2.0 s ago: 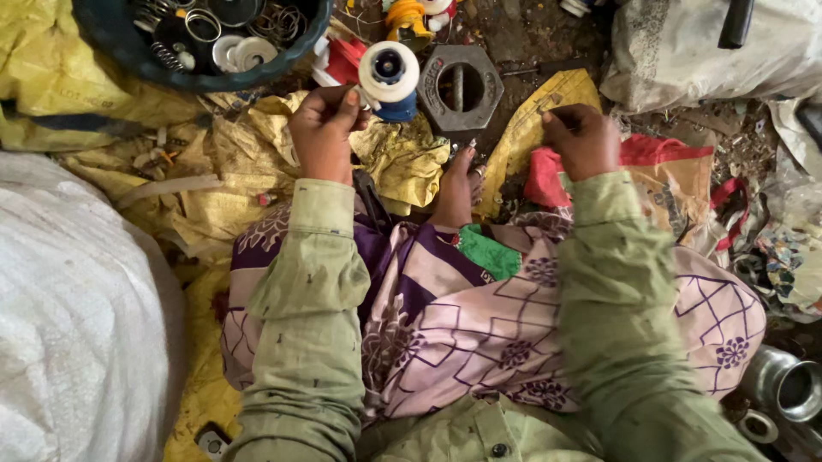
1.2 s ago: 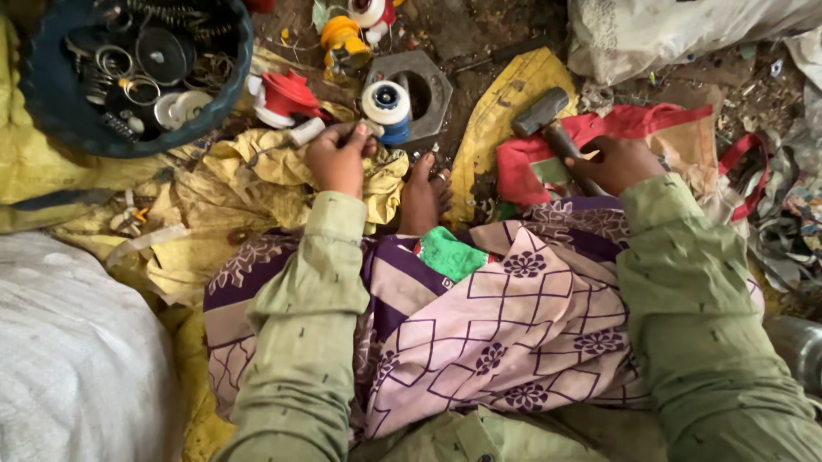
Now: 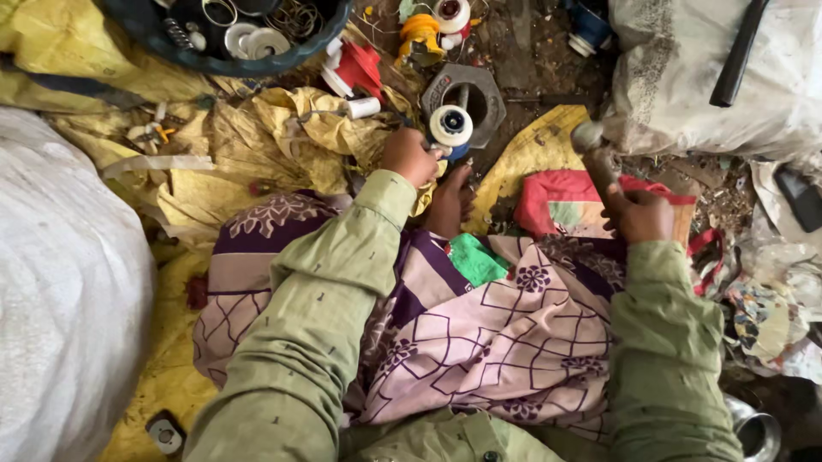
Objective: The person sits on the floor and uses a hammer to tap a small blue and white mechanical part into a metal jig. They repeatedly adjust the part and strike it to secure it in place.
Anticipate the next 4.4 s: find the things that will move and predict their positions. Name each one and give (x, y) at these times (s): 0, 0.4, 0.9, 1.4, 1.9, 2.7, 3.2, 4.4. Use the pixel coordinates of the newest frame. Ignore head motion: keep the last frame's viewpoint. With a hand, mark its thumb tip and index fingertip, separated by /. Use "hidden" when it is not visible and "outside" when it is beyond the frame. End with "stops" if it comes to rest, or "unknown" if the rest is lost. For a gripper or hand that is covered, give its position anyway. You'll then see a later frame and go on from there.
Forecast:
short sledge hammer: (596, 157) (595, 116) (535, 125) (507, 133) (489, 135) (552, 128) (511, 134) (528, 132)
blue plastic valve body: (453, 145) (449, 148) (433, 129) stops
right hand: (605, 183)/(604, 196) (570, 163)/(566, 176) (531, 171)/(539, 181) (507, 170)/(525, 183) (485, 172)/(506, 187) (534, 172)/(541, 173) (514, 171)/(526, 181) (520, 171)/(534, 180)

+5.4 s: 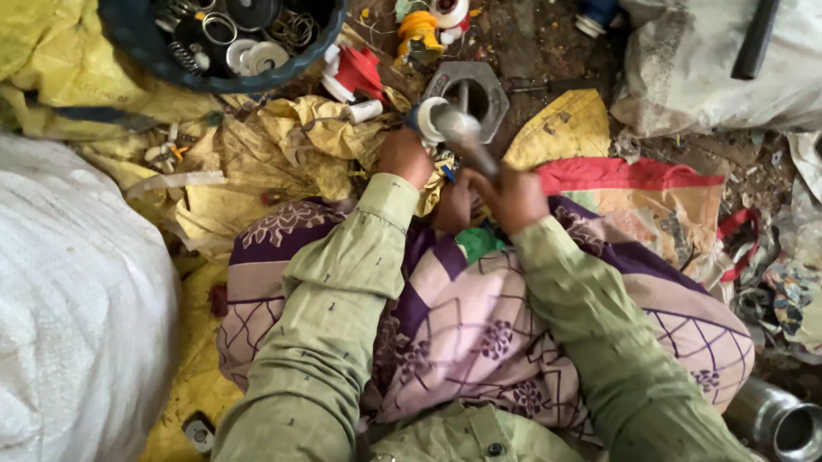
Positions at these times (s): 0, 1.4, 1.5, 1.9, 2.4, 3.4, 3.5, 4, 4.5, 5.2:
short sledge hammer: (465, 139) (572, 146) (571, 151) (578, 139) stops
blue plastic valve body: (417, 121) (419, 123) (419, 127) (424, 120) (426, 119) (433, 108) (436, 109) (460, 85) (524, 139) (504, 149)
white plastic ring: (434, 119) (437, 120) (435, 123) (442, 121) (443, 116) (533, 117) (524, 124) (581, 126) (594, 126) (572, 134)
metal coil spring: hidden hidden hidden hidden hidden (450, 106) (454, 111) (479, 79) hidden hidden
left hand: (427, 147)/(423, 146) (427, 153)/(418, 151) (424, 151)/(414, 152) (423, 145)/(414, 147) (430, 141)/(422, 144) (432, 129)/(426, 126) (435, 130)/(428, 127) (457, 103)/(448, 100) (497, 126)/(492, 127) (441, 188)/(452, 183)
right hand: (469, 176)/(493, 175) (584, 180)/(603, 164) (578, 168)/(598, 155) (520, 269)/(527, 274) (504, 235)/(510, 217) (554, 118)/(548, 96) (542, 127)/(528, 102) (591, 103)/(593, 106) (603, 100)/(604, 96) (498, 150)/(527, 154)

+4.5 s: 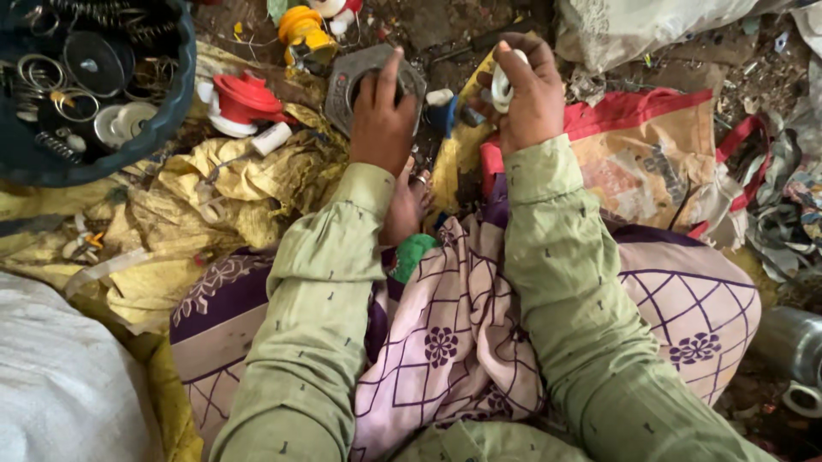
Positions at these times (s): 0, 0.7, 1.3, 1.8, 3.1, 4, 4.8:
blue plastic valve body: (441, 112) (428, 125) (435, 96) (422, 91) (413, 96) (405, 118) (351, 210)
white plastic ring: (506, 80) (489, 93) (476, 104) (466, 120) (458, 121) (453, 110) (418, 113)
left hand: (406, 106)/(402, 108) (365, 192)/(376, 183) (299, 139)/(291, 126) (309, 150)/(309, 145) (251, 111)/(272, 121) (310, 114)/(318, 127) (352, 118)/(352, 153)
right hand: (506, 48)/(508, 41) (423, 126)/(458, 120) (454, 107)/(467, 95) (449, 78)/(448, 75) (462, 76)/(437, 76) (432, 111)/(430, 94) (458, 58)/(406, 86)

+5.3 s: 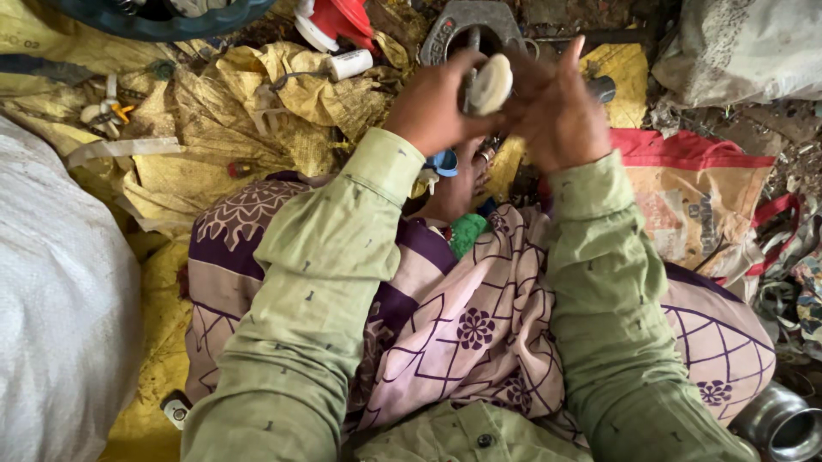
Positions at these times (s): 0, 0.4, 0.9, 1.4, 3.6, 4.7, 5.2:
white plastic ring: (491, 85) (446, 31) (445, 31) (448, 30) hidden hidden hidden
left hand: (509, 124)/(488, 63) (475, 59)/(448, 38) (477, 55)/(446, 25) (478, 54)/(447, 31) (173, 27)/outside (530, 299)/(522, 299) (532, 301)/(528, 298)
right hand: (591, 47)/(516, 59) (527, 83)/(533, 62) (552, 79)/(553, 63) (542, 87)/(553, 71) (619, 190)/(652, 163) (579, 208)/(597, 202) (522, 190)/(536, 178)

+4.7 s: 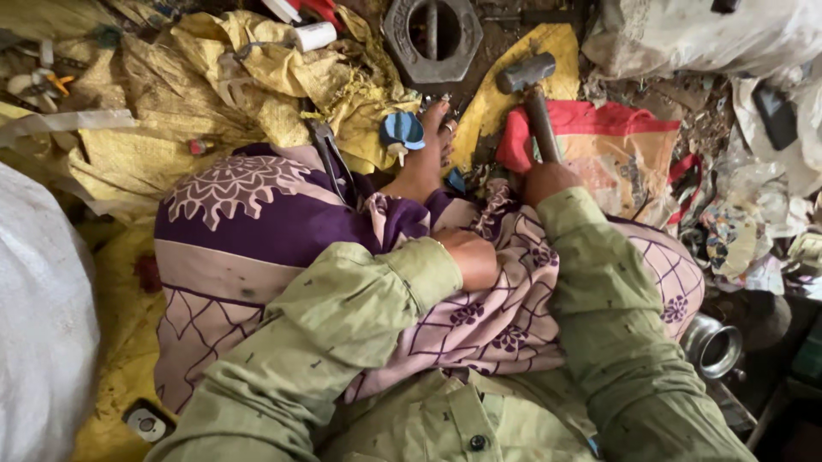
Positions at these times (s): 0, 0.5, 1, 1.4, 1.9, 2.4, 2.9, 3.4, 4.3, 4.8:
left hand: (486, 268)/(477, 270) (487, 269)/(483, 269) (502, 181)/(486, 169) (476, 276)/(470, 273) (484, 271)/(477, 268) (484, 270)/(478, 266) (480, 272)/(476, 268) (481, 270)/(479, 271) (494, 190)/(464, 193) (450, 110)/(460, 126)
right hand: (519, 187)/(533, 181) (470, 170)/(481, 158) (512, 151)/(511, 149) (500, 180)/(517, 174) (481, 184)/(496, 167) (490, 163)/(503, 149) (505, 180)/(500, 177) (493, 197)/(502, 188) (506, 165)/(518, 156) (474, 184)/(480, 175)

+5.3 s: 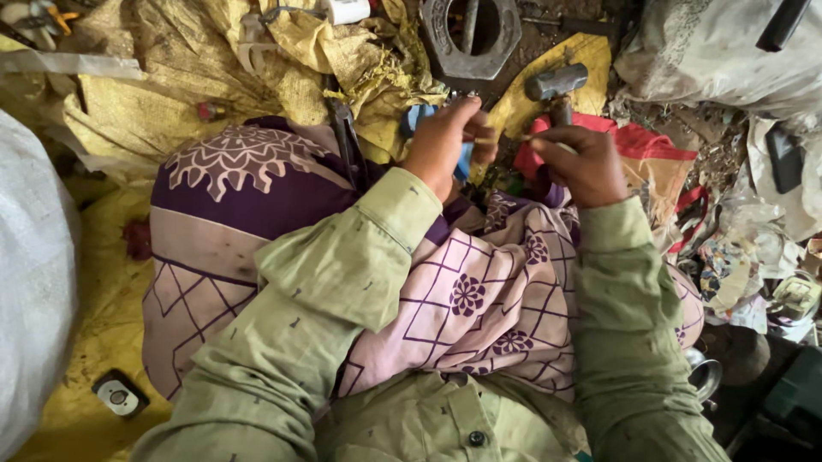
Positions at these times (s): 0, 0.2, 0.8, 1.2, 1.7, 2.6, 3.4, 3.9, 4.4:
blue plastic valve body: (417, 121) (417, 121) (417, 121) (417, 121) (417, 121) (417, 121) (417, 121) (428, 97) (438, 96)
curved blue plastic fragment: (462, 160) (471, 167) (466, 159) (398, 124) (300, 74) hidden hidden hidden hidden
left hand: (472, 102)/(481, 114) (479, 103)/(484, 99) (481, 123)/(502, 114) (451, 97)/(454, 130) (262, 19)/(290, 13) (401, 178)/(422, 179) outside (433, 120)/(432, 103) (443, 109)/(438, 102)
right hand: (534, 144)/(534, 138) (534, 139)/(538, 135) (528, 132)/(531, 133) (508, 159)/(518, 149) (498, 160)/(508, 151) (671, 180)/(575, 161) (666, 185)/(620, 172) (632, 147)/(579, 141) (551, 151)/(528, 149)

